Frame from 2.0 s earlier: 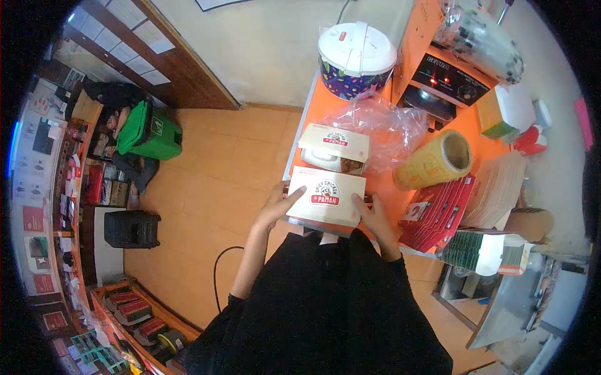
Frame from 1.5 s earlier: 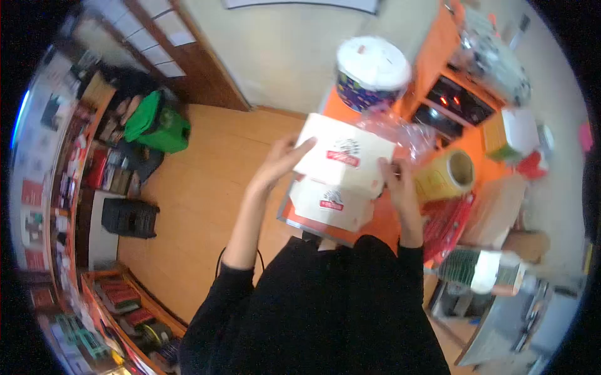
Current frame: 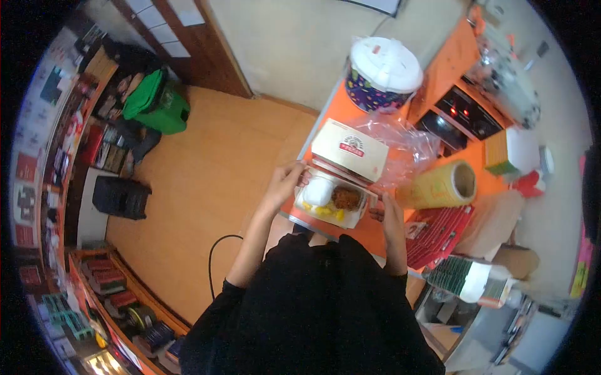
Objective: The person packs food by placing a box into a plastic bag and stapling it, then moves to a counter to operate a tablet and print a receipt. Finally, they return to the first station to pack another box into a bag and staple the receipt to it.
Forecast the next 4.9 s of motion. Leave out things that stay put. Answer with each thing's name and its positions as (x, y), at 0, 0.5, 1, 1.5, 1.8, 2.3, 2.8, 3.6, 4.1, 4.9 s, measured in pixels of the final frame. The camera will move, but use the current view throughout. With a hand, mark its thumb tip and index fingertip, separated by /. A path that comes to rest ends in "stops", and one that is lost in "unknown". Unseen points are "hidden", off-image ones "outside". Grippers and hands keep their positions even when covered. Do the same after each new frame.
cream chicken meal box with red logo: (332, 199) (335, 198) (334, 200) (334, 198) (331, 200) (329, 203) (321, 200) (307, 204) (320, 203) hidden
left hand: (301, 162)/(310, 168) (300, 163)/(306, 166) (294, 169)/(303, 169) (291, 168)/(298, 167) (310, 182)/(305, 179) (317, 192)/(310, 172) (304, 191)/(299, 171) (290, 199)/(283, 187) (304, 198)/(293, 179) (207, 239)/(217, 221)
right hand: (386, 193)/(374, 190) (391, 197)/(381, 191) (386, 197)/(378, 191) (387, 196)/(381, 190) (357, 202)/(367, 197) (359, 200)/(371, 194) (384, 158)/(406, 141) (377, 158)/(387, 150) (367, 158)/(376, 150) (168, 177)/(177, 159)

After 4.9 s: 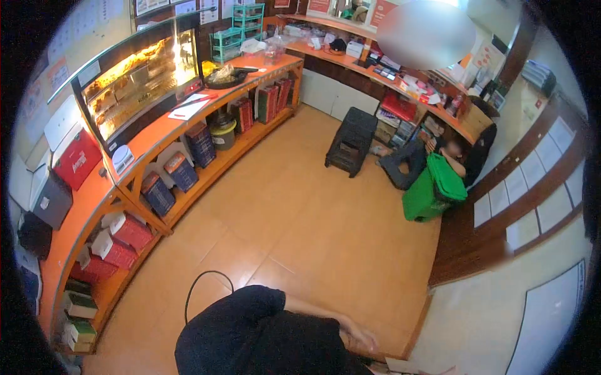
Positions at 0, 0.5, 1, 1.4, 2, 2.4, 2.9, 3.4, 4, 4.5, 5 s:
left hand: (366, 337)/(373, 335) (320, 186)/(322, 193) (271, 158)/(265, 162) (290, 115)/(288, 118) (312, 71)/(312, 73) (298, 55)/(299, 56) (298, 51)/(297, 49) (283, 40)/(276, 40) (284, 34)/(281, 31) (275, 38)/(271, 35) (273, 40)/(272, 38)
right hand: (453, 356)/(461, 365) (423, 198)/(424, 202) (348, 86)/(350, 91) (326, 71)/(328, 77) (339, 53)/(339, 55) (320, 41)/(319, 42) (318, 42)/(317, 44) (318, 40)/(317, 42) (316, 37)/(316, 39) (278, 35)/(276, 33) (267, 51)/(266, 51)

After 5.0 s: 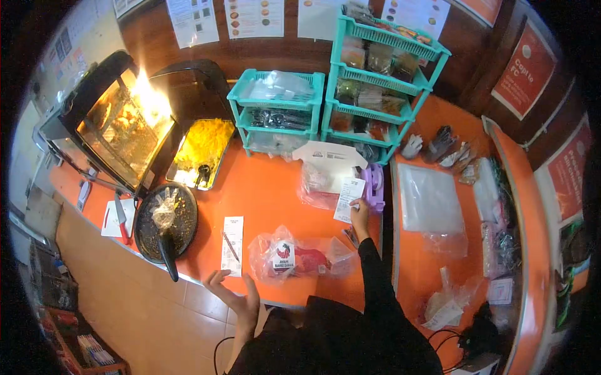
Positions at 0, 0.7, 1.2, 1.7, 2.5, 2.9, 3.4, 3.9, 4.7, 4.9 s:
left hand: (243, 275)/(228, 274) (272, 261)/(248, 249) (256, 252)/(248, 243) (256, 243)/(256, 235) outside/(410, 364) (405, 367)/(408, 351) outside outside outside outside
right hand: (355, 207)/(352, 204) (354, 208)/(352, 203) (361, 238)/(365, 230) (389, 359)/(391, 356) outside outside outside outside outside unknown

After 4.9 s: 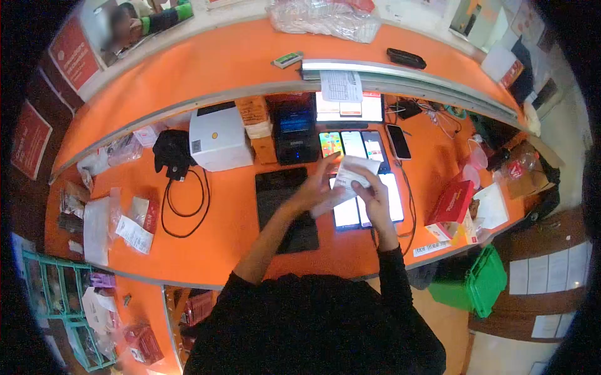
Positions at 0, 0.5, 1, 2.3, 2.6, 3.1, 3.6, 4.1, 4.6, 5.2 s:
long printed receipt: (346, 184) (297, 197) (205, 213) (141, 78) (147, 74) (147, 73) (146, 74) (141, 80) (145, 323) (103, 349)
left hand: (339, 186)/(336, 158) (300, 232)/(296, 205) (223, 242)/(214, 226) (170, 256)/(171, 256) (172, 257)/(173, 256) (171, 259)/(173, 258) (168, 260)/(171, 259) (170, 279)/(171, 277) (158, 309)/(135, 310) (118, 343)/(104, 340)
right hand: (353, 184)/(352, 164) (318, 165)/(315, 135) (248, 158)/(235, 154) (161, 73)/(166, 71) (166, 71)/(172, 65) (166, 72)/(172, 66) (165, 73)/(174, 66) (150, 74)/(156, 67) (144, 302)/(137, 297) (92, 327)/(88, 323)

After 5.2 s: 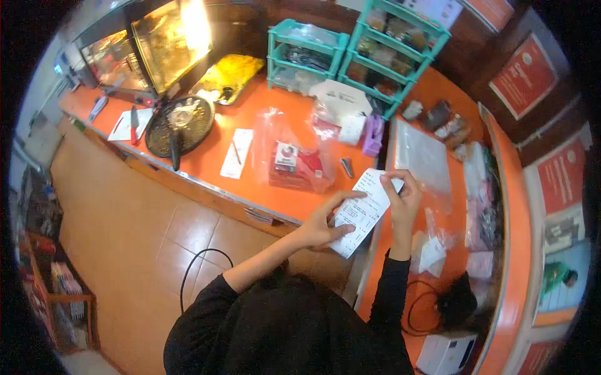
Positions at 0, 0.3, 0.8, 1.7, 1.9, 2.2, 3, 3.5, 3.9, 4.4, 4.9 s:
clear plastic bag with red food box: (298, 165) (298, 165) (298, 165) (298, 165) (298, 165) (298, 165) (310, 168) (281, 168) (303, 174) (299, 190) (295, 159)
long printed receipt: (364, 212) (304, 153) (163, 93) (111, 30) (100, 27) (107, 24) stops
left hand: (353, 228)/(363, 197) (306, 180)/(296, 145) (178, 162)/(177, 153) (108, 158)/(111, 154) (118, 154)/(121, 150) (161, 144)/(165, 141) (306, 116)/(316, 122) (324, 141)/(311, 118) (286, 178)/(296, 140) (303, 175)/(309, 153) (290, 106)/(288, 102)
right hand: (383, 178)/(388, 171) (311, 125)/(315, 103) (166, 63)/(164, 51) (112, 14)/(117, 11) (104, 20)/(109, 14) (135, 34)/(143, 18) (322, 120)/(318, 118) (302, 155)/(303, 154) (296, 144)/(299, 141) (284, 154)/(289, 136) (320, 146)/(334, 134)

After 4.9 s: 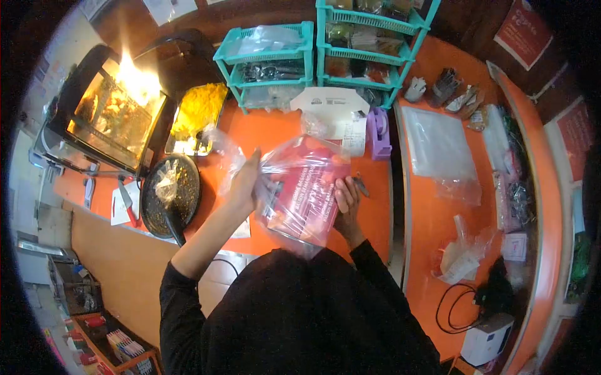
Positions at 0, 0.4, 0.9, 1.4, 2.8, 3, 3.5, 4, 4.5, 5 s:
clear plastic bag with red food box: (300, 192) (294, 202) (290, 201) (294, 206) (302, 195) (300, 194) (300, 196) (304, 191) stops
left hand: (269, 166)/(267, 156) (275, 183)/(273, 177) (288, 193)/(290, 188) (293, 204)/(289, 200) (304, 192)/(298, 183) (300, 193)/(292, 186) (291, 197)/(286, 191) (293, 196)/(286, 190) (290, 195)/(281, 186) (291, 203)/(283, 188)
right hand: (322, 204)/(335, 189) (304, 183)/(307, 168) (411, 92)/(412, 91) (417, 80)/(422, 79) (295, 203)/(291, 195) (295, 202)/(292, 196) (302, 196)/(299, 187) (299, 183)/(300, 177) (300, 191)/(299, 186) (304, 188)/(301, 176)

